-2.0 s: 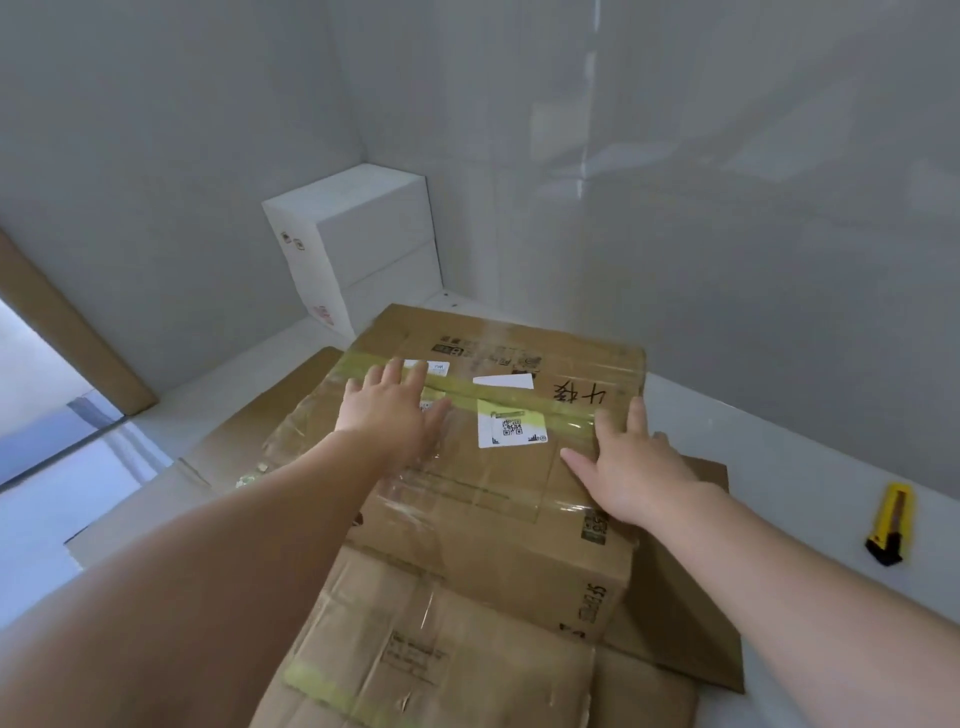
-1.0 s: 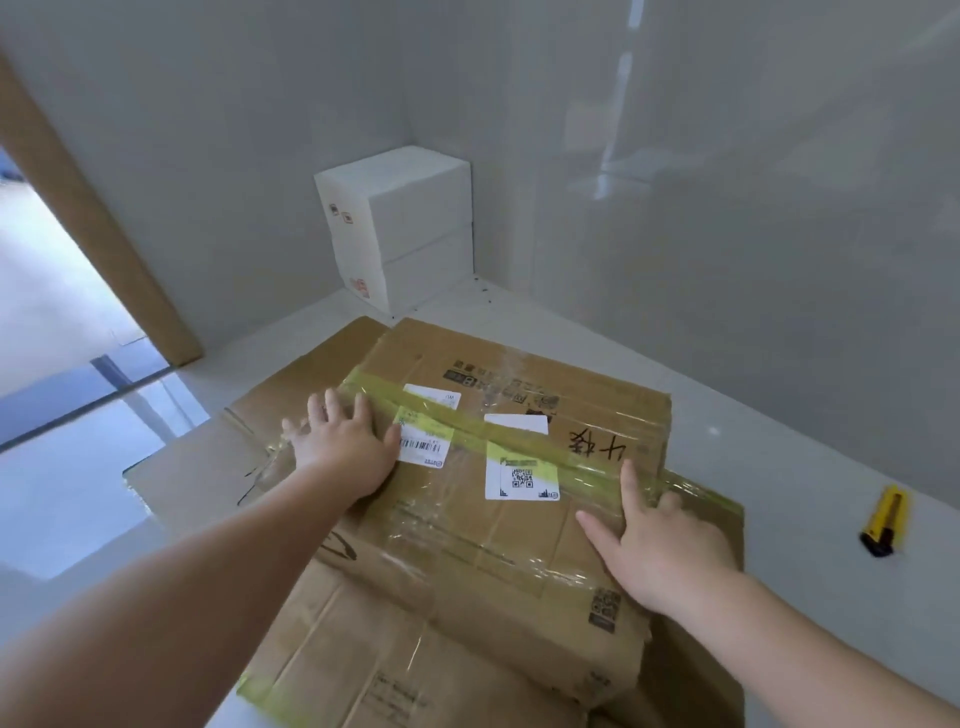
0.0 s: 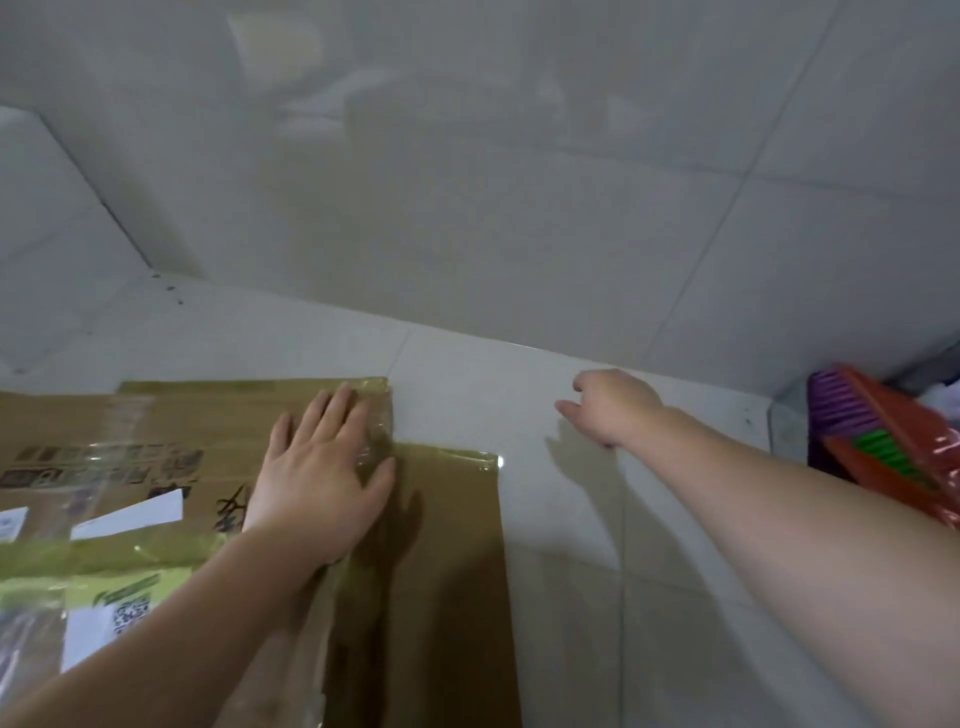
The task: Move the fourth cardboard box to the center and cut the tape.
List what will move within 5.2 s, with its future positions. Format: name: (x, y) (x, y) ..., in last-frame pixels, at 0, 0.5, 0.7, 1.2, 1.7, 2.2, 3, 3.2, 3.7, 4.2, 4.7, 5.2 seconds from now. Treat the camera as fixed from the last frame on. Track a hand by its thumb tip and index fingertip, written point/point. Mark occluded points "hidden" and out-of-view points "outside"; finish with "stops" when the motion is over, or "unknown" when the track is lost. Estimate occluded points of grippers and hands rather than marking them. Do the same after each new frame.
taped brown cardboard box: (173, 563) (251, 518) (235, 528) (170, 563) (10, 620) (12, 652) (53, 638) (60, 618) (67, 612) (68, 605) (70, 609) (62, 617)
yellow utility knife: (598, 417) (617, 400) (597, 397) (537, 396) (432, 382) (408, 461) (417, 454) (410, 438) (404, 425) (402, 433) (399, 476) (417, 518)
left hand: (390, 448)/(363, 383) (392, 457)/(370, 382) (384, 463)/(370, 383) (384, 459)/(372, 382) (334, 428)/(341, 384) (337, 688)/(372, 580) outside/(317, 537) (344, 677)/(312, 536) (333, 667)/(320, 544) (331, 662)/(319, 549) (328, 657)/(314, 552) (322, 649)/(310, 544)
right hand: (559, 398)/(581, 393) (593, 426)/(591, 415) (601, 426)/(589, 409) (547, 430)/(537, 417) (448, 392)/(470, 423) (429, 459)/(416, 477) (431, 446)/(413, 467) (421, 428)/(405, 437) (414, 417)/(398, 421) (414, 423)/(398, 429) (415, 464)/(399, 493) (426, 508)/(405, 521)

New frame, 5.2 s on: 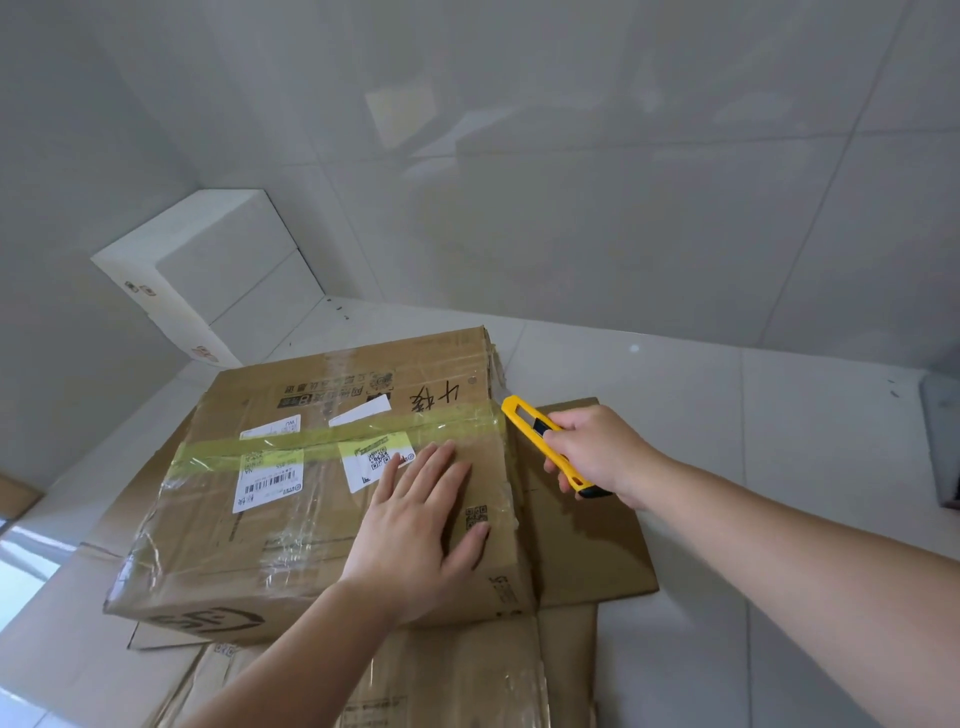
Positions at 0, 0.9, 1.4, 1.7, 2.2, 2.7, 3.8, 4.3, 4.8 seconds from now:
taped brown cardboard box: (333, 477) (330, 482) (329, 484) (331, 490) (328, 487) (325, 487) (332, 503) (336, 501) (354, 500)
yellow utility knife: (546, 441) (549, 446) (547, 450) (562, 468) (558, 462) (584, 458) (585, 531) (580, 534) (569, 537)
left hand: (485, 519)/(468, 457) (488, 524)/(476, 459) (496, 531)/(505, 482) (504, 540)/(513, 511) (507, 538)/(502, 512) (487, 546)/(492, 512) (443, 534)/(431, 492) (484, 490)/(464, 513) (475, 494)/(454, 518)
right hand: (552, 436)/(536, 446) (554, 434)/(546, 457) (548, 436)/(540, 460) (560, 455)/(555, 479) (560, 453)/(556, 476) (598, 479)/(586, 465) (616, 526)/(567, 496) (619, 525)/(564, 499) (608, 525)/(554, 492)

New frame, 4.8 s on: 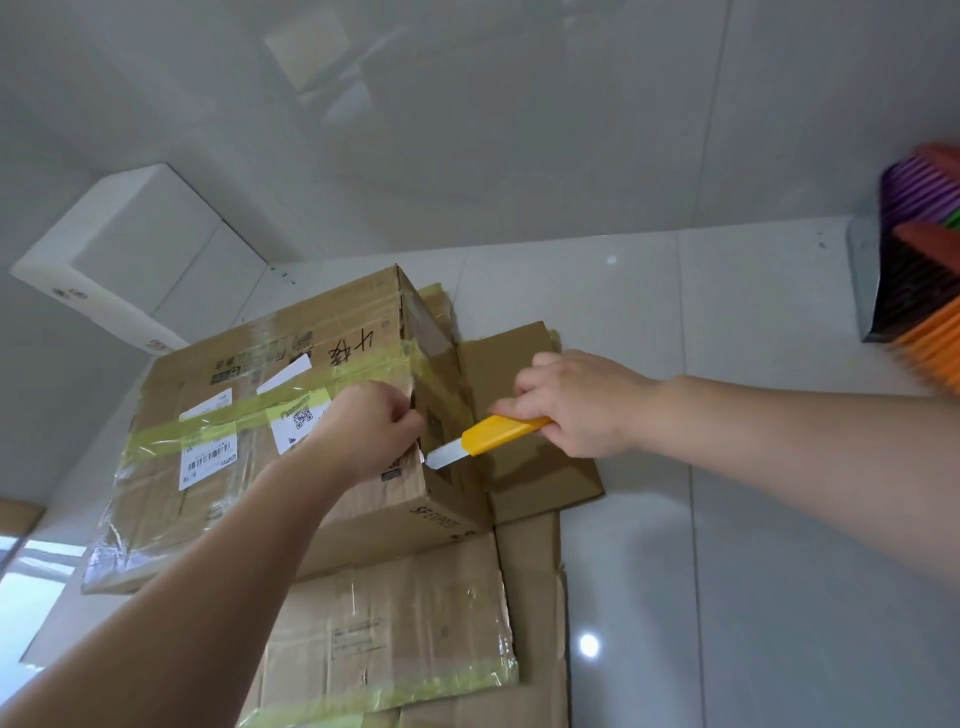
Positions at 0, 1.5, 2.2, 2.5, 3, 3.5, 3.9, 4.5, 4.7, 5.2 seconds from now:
taped brown cardboard box: (285, 438) (258, 446) (257, 453) (256, 454) (260, 455) (292, 463) (314, 458) (285, 433) (294, 429) (335, 411)
yellow utility knife: (495, 432) (453, 386) (459, 337) (474, 372) (451, 349) (433, 343) (398, 389) (374, 300) (376, 322) (353, 462)
left hand: (406, 413)/(386, 437) (418, 430)/(410, 452) (431, 443)/(398, 381) (426, 435)/(395, 379) (426, 438)/(413, 387) (306, 416)/(296, 392) (158, 498)/(132, 494) (178, 519)/(142, 509) (183, 475)/(155, 457) (190, 387)/(162, 388)
right hand: (528, 414)/(477, 396) (465, 392)/(458, 350) (467, 345)/(474, 320) (485, 385)/(478, 344) (458, 353)/(462, 330) (444, 354)/(460, 379) (392, 408)/(415, 394) (384, 313)/(403, 309) (381, 341)/(403, 330) (333, 451)/(345, 453)

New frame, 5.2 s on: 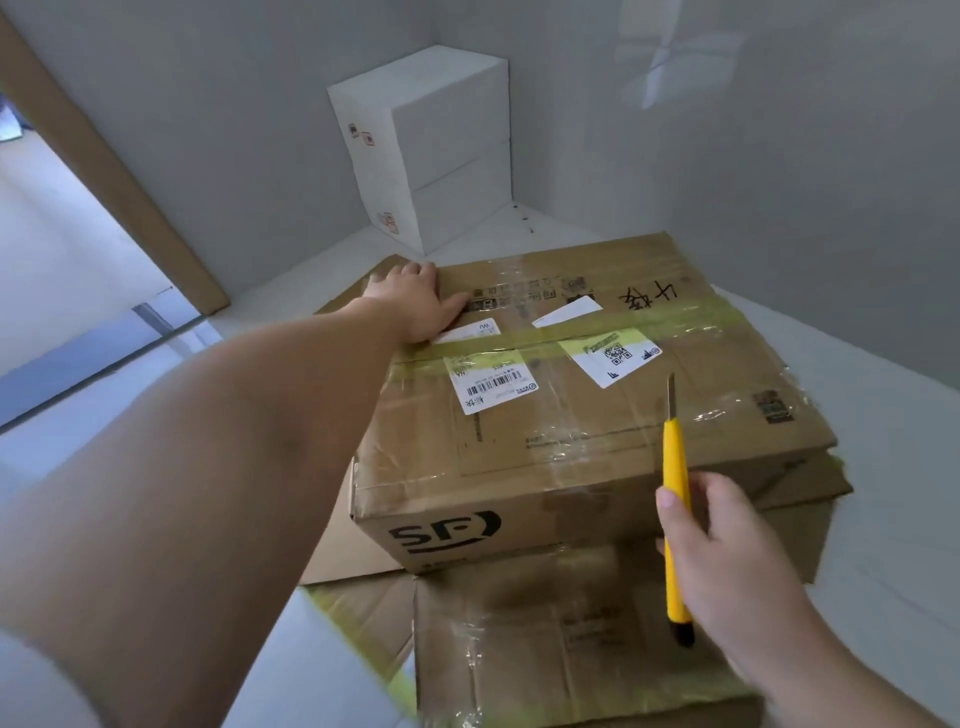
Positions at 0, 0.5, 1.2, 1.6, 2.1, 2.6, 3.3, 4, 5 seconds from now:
taped brown cardboard box: (570, 398) (532, 383) (547, 403) (559, 404) (645, 377) stops
yellow utility knife: (677, 510) (669, 394) (683, 440) (742, 349) (933, 514) (877, 459) (855, 446) (821, 481) (796, 512)
left hand: (465, 292)/(427, 274) (393, 343)/(351, 339) (427, 436)/(389, 391) (539, 541)/(447, 443) (678, 504)/(594, 455) (683, 486)/(649, 494) (686, 484)/(661, 494) (695, 485)/(673, 496) (676, 495)/(674, 499)
right hand: (658, 482)/(664, 490) (661, 369)/(659, 396) (669, 419)/(674, 432) (744, 360)/(742, 373) (927, 481)/(913, 479) (884, 424)/(873, 391) (860, 417)/(843, 391) (815, 446)/(800, 414) (786, 477)/(766, 438)

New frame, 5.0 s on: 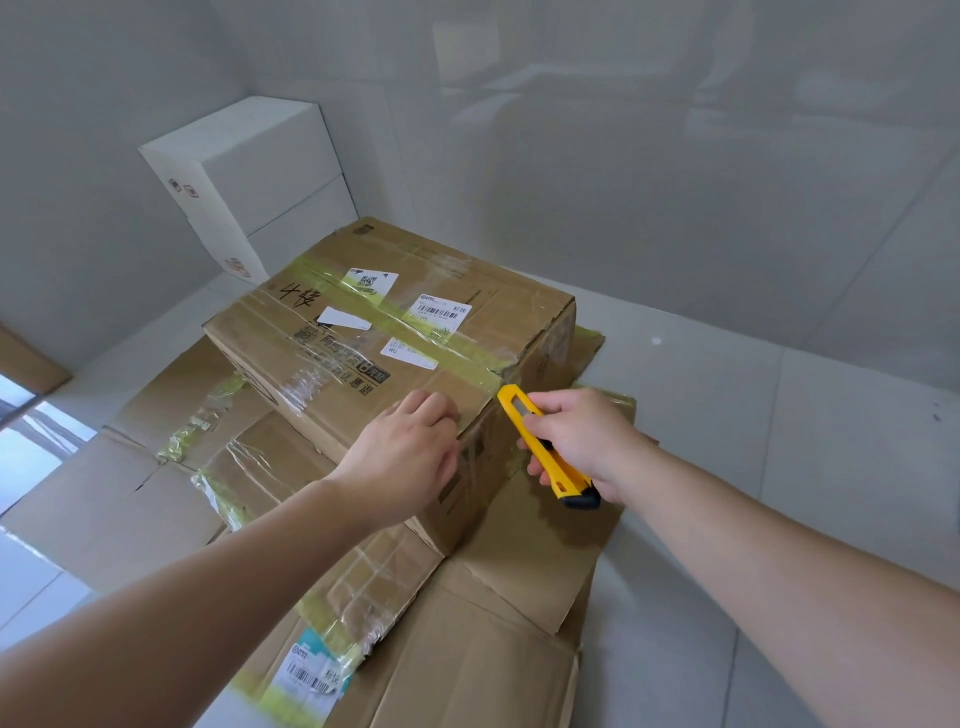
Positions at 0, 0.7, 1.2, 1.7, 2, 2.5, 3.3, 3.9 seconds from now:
taped brown cardboard box: (405, 357) (403, 356) (401, 359) (401, 364) (432, 410) (434, 414) (437, 419) (443, 418)
yellow utility knife: (543, 443) (501, 536) (592, 507) (630, 432) (600, 403) (463, 336) (347, 289) (336, 295)
left hand: (448, 452)/(444, 455) (422, 409)/(416, 414) (435, 399)/(425, 406) (471, 421)/(447, 439) (534, 498)/(494, 505) (328, 360)/(324, 358) (308, 307)/(308, 311) (309, 298)/(304, 301)
right hand: (526, 417)/(520, 391) (476, 512)/(454, 496) (568, 487)/(555, 493) (617, 424)/(596, 410) (595, 398)/(575, 400) (481, 356)/(494, 368) (364, 293)/(357, 288) (353, 297)/(337, 287)

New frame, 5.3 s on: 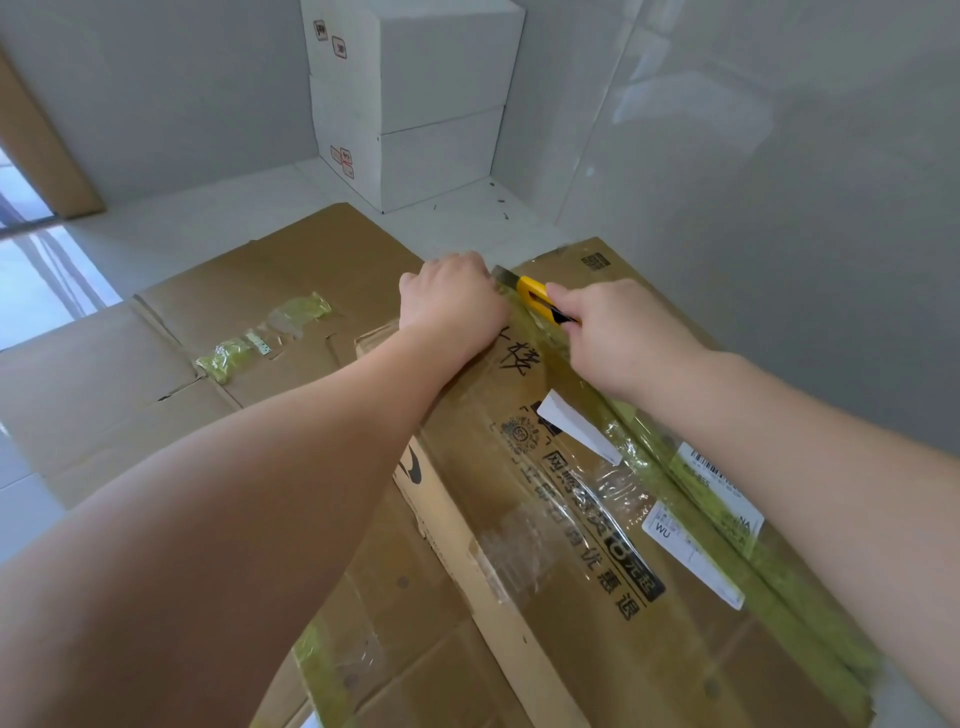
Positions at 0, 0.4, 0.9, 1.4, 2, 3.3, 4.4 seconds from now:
taped brown cardboard box: (615, 503) (606, 493) (601, 440) (600, 442) (607, 452) (612, 480) (613, 481)
yellow utility knife: (540, 300) (557, 316) (559, 316) (537, 303) (546, 300) (581, 326) (608, 357)
right hand: (581, 320)/(547, 279) (587, 336)/(562, 290) (584, 335)/(563, 282) (573, 327)/(537, 263) (591, 319)/(548, 278) (611, 341)/(575, 296) (655, 377)/(605, 337)

